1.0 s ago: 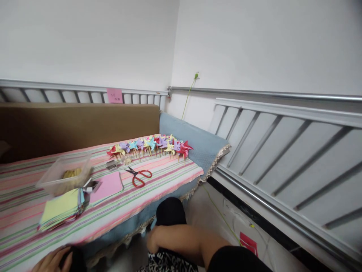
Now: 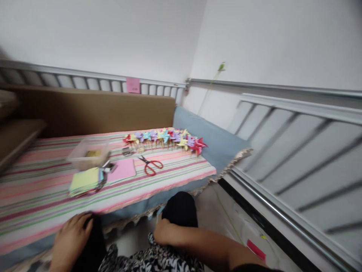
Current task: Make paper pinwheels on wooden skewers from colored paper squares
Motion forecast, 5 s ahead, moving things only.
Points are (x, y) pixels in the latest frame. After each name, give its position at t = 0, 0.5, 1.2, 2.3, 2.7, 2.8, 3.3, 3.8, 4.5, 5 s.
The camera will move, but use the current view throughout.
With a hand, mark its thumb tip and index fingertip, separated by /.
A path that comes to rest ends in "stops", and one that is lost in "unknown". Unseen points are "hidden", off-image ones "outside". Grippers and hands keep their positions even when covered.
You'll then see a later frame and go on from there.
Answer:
yellow paper square: (85, 179) (85, 179) (90, 175) (91, 176) (121, 163) (124, 164) (129, 155) (129, 161) stops
left hand: (91, 221)/(92, 215) (93, 217)/(93, 214) (90, 182)/(86, 177) (82, 173)/(81, 172) (118, 168)/(125, 166) (121, 169)/(129, 166) (127, 157)/(128, 156) (130, 160)/(129, 161) (127, 161)/(126, 160) (127, 161)/(126, 160)
right hand: (158, 240)/(157, 245) (139, 194)/(140, 199) (123, 170)/(121, 172) (124, 172)/(123, 174) (130, 155)/(123, 162) (130, 157)/(126, 161) (135, 154)/(133, 155) (131, 158)/(132, 159) (132, 158)/(130, 160) (132, 159)/(133, 157)

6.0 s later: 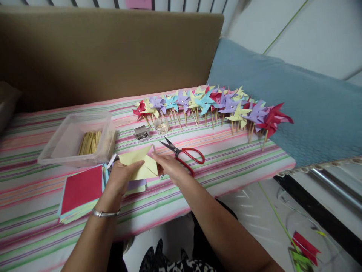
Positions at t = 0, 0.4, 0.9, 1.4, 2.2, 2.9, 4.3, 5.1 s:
yellow paper square: (141, 162) (145, 163) (145, 162) (145, 161) (144, 160) (127, 154) (130, 160) (130, 172)
red-handled scissors: (180, 153) (180, 153) (180, 153) (180, 153) (180, 153) (178, 153) (180, 228) hidden
left hand: (146, 161)/(142, 152) (148, 162)/(145, 155) (148, 162)/(147, 157) (148, 163)/(147, 158) (145, 161)/(146, 157) (130, 154)/(126, 148) (125, 165)/(130, 153) (127, 178)/(134, 166)
right hand: (150, 153)/(151, 164) (150, 158)/(151, 161) (153, 156)/(153, 160) (154, 154)/(153, 157) (155, 152)/(153, 156) (174, 157)/(174, 150) (174, 250)/(170, 224) unknown

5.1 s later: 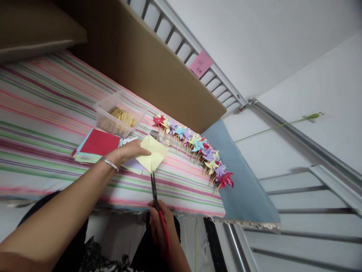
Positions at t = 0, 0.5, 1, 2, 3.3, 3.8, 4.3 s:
yellow paper square: (152, 153) (153, 155) (153, 156) (153, 156) (164, 161) (158, 158) (158, 159)
red-handled scissors: hidden hidden (157, 197) (156, 200) (181, 174) (169, 202) (167, 204)
left hand: (152, 155)/(154, 151) (154, 157)/(155, 153) (153, 157)/(155, 153) (153, 157)/(154, 154) (165, 163)/(165, 160) (157, 160)/(158, 157) (157, 162)/(159, 159)

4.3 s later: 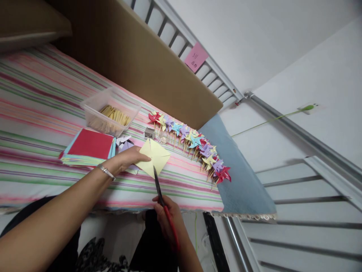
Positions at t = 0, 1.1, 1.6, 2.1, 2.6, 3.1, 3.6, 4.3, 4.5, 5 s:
yellow paper square: (153, 158) (151, 156) (153, 173) (162, 163) (153, 155) (153, 159) stops
red-handled scissors: (163, 203) (160, 204) (187, 182) (182, 168) (173, 177) (165, 202) (164, 202) stops
left hand: (152, 160)/(154, 157) (150, 159)/(152, 155) (151, 174)/(155, 172) (158, 157)/(161, 157) (155, 156)/(155, 152) (152, 161)/(154, 155) stops
right hand: (154, 204)/(152, 201) (154, 208)/(152, 201) (174, 181)/(179, 171) (173, 168)/(177, 161) (162, 178)/(167, 167) (157, 202)/(154, 201) unknown

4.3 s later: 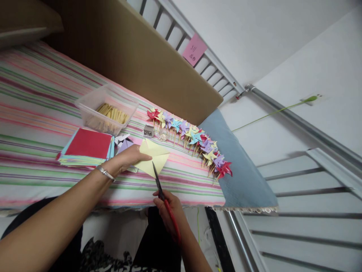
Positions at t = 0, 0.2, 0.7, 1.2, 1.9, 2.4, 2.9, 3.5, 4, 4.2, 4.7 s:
yellow paper square: (153, 157) (153, 157) (152, 157) (150, 160) (162, 159) (148, 139) (140, 131) (142, 134) stops
red-handled scissors: (163, 198) (163, 198) (163, 198) (182, 200) (179, 165) (162, 146) (159, 161) (158, 166) stops
left hand: (154, 159)/(155, 154) (155, 159)/(156, 153) (154, 159)/(155, 153) (150, 161)/(152, 157) (158, 154)/(159, 154) (149, 138)/(146, 137) (144, 130)/(140, 128) (145, 134)/(141, 129) stops
right hand: (154, 198)/(153, 196) (154, 198)/(153, 197) (154, 199)/(153, 197) (173, 202)/(172, 189) (171, 163)/(174, 156) (154, 146)/(157, 142) (151, 163)/(149, 157) (151, 167)/(148, 168) stops

